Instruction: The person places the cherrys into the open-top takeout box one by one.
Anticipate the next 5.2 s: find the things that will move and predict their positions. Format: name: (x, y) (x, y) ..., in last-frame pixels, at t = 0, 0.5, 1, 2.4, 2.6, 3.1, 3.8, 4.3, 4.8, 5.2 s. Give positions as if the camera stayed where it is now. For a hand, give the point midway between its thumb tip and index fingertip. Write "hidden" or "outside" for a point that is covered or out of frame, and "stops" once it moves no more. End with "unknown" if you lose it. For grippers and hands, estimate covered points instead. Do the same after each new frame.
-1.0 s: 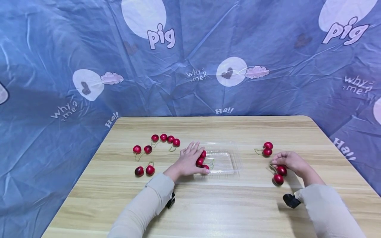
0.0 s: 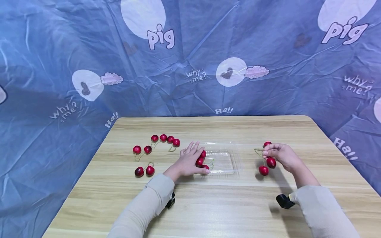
pair of red cherries: (267, 166) (263, 162) (254, 159) (230, 158) (227, 158) (221, 158) (215, 157) (212, 157) (211, 160) (212, 163)
right hand: (269, 153) (266, 149) (258, 146) (235, 145) (232, 145) (225, 145) (221, 144) (220, 145) (221, 149) (221, 152)

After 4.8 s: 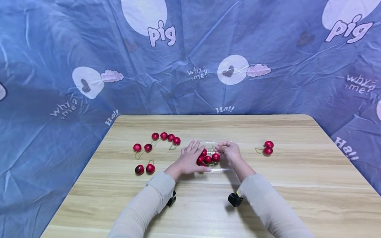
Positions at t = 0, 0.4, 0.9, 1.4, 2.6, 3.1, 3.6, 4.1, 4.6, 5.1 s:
right hand: (221, 148) (222, 151) (225, 157) (227, 158) (233, 148) (247, 143) (256, 150) (260, 155) (262, 156) (264, 155)

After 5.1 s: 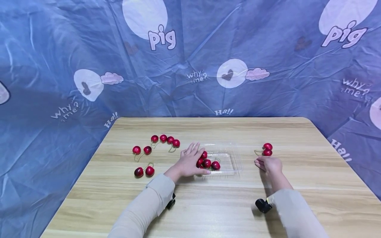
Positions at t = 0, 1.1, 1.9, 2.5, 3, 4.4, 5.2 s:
pair of red cherries: (267, 149) (268, 146) (267, 146) (268, 145) (265, 144) (250, 139) (232, 146)
right hand: (264, 158) (268, 154) (272, 152) (273, 152) (273, 149) (261, 147) (244, 153)

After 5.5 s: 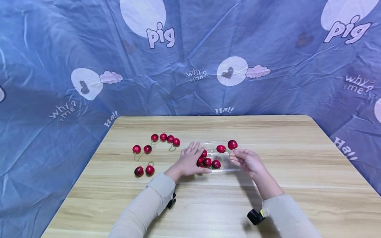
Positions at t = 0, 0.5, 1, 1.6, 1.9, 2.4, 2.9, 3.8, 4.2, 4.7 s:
pair of red cherries: (227, 147) (220, 148) (217, 150) (214, 152) stops
right hand: (238, 153) (232, 153) (228, 153) (226, 156) (226, 157) (226, 159) (229, 161) (230, 156) (232, 154) (237, 153)

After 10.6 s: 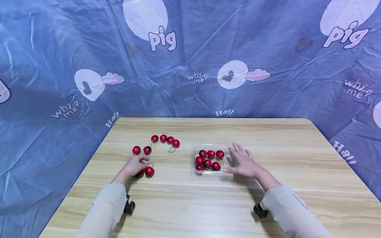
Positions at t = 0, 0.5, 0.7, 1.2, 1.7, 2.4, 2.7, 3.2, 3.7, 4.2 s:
pair of red cherries: (145, 173) (144, 173) (145, 172) (145, 174) (149, 171) (157, 169) (162, 168) (173, 166) (185, 162) (196, 161)
left hand: (150, 164) (149, 164) (149, 163) (150, 162) (153, 159) (162, 156) (167, 154) (176, 153) (188, 149) (198, 147)

